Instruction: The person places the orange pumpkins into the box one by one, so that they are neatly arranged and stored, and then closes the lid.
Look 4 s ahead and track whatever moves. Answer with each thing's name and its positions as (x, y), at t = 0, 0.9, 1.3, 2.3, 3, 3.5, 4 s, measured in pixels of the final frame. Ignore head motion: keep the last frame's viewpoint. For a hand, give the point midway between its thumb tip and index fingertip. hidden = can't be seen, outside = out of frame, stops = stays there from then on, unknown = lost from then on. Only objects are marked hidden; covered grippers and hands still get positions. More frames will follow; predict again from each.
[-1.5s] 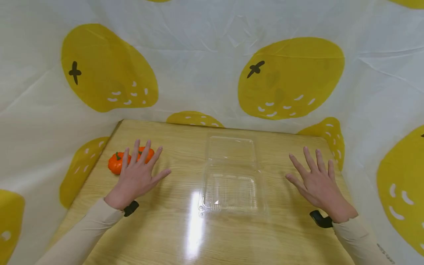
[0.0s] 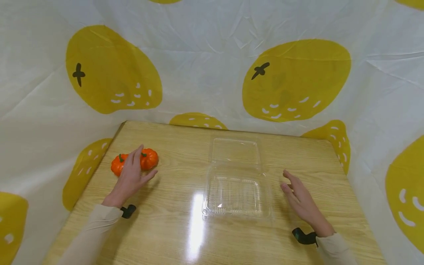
small orange pumpkin: (148, 159) (148, 159) (148, 159) (155, 162) (157, 163) (161, 161) (170, 160)
left hand: (152, 159) (146, 156) (148, 156) (157, 161) (159, 162) (163, 161) (172, 160)
right hand: (288, 177) (277, 188) (276, 190) stops

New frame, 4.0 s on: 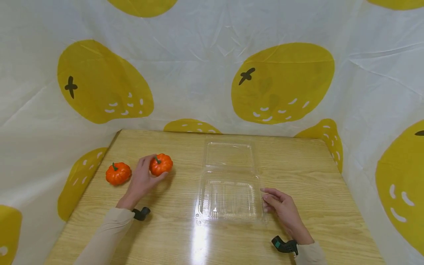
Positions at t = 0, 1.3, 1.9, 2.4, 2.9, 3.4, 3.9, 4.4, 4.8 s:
small orange pumpkin: (161, 165) (191, 170) (205, 176) (216, 180) (225, 186) (232, 193) (235, 197) (237, 200) (239, 202)
left hand: (165, 165) (196, 171) (209, 178) (221, 182) (231, 188) (239, 194) (242, 199) (244, 202) (246, 205)

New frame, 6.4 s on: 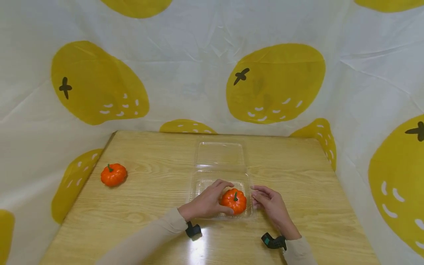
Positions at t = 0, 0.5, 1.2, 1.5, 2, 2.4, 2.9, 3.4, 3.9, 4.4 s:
left hand: (238, 200) (229, 193) (207, 176) (195, 169) (175, 159) (160, 154) (139, 151) (121, 152) (113, 158) (112, 164)

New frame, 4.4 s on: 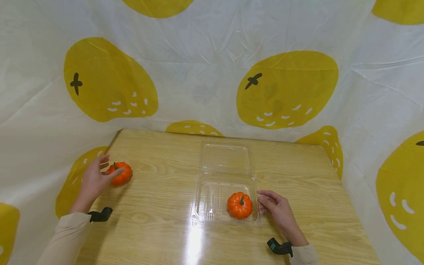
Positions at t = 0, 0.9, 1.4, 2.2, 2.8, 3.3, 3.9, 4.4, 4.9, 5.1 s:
small orange pumpkin: (120, 174) (120, 174) (119, 173) (121, 172) (133, 169) (146, 169) (161, 170) (172, 171) (182, 174) (186, 175)
left hand: (119, 163) (116, 169) (118, 173) (121, 172) (132, 169) (144, 168) (158, 170) (170, 171) (180, 174) (185, 176)

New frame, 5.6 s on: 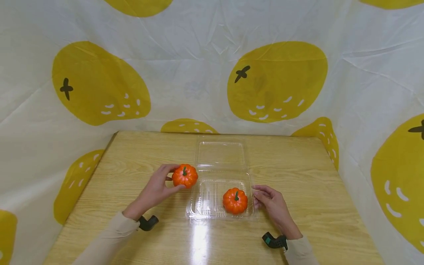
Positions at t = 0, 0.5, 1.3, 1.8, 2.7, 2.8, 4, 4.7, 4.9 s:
small orange pumpkin: (185, 177) (194, 179) (205, 183) (210, 185) (213, 192) (213, 191) (208, 194) stops
left hand: (187, 177) (197, 181) (207, 184) (214, 186) (218, 190) (217, 191) (208, 168) (196, 153) (195, 152)

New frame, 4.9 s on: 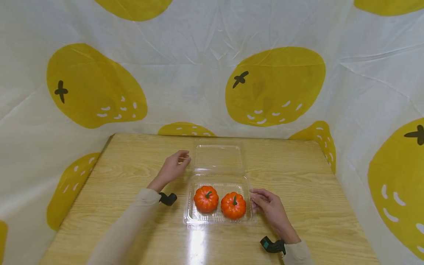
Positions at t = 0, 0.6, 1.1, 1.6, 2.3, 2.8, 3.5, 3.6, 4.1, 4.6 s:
left hand: (193, 156) (196, 155) (196, 153) (196, 153) (196, 154) (196, 152) (196, 146) (196, 146) (197, 143) (194, 140)

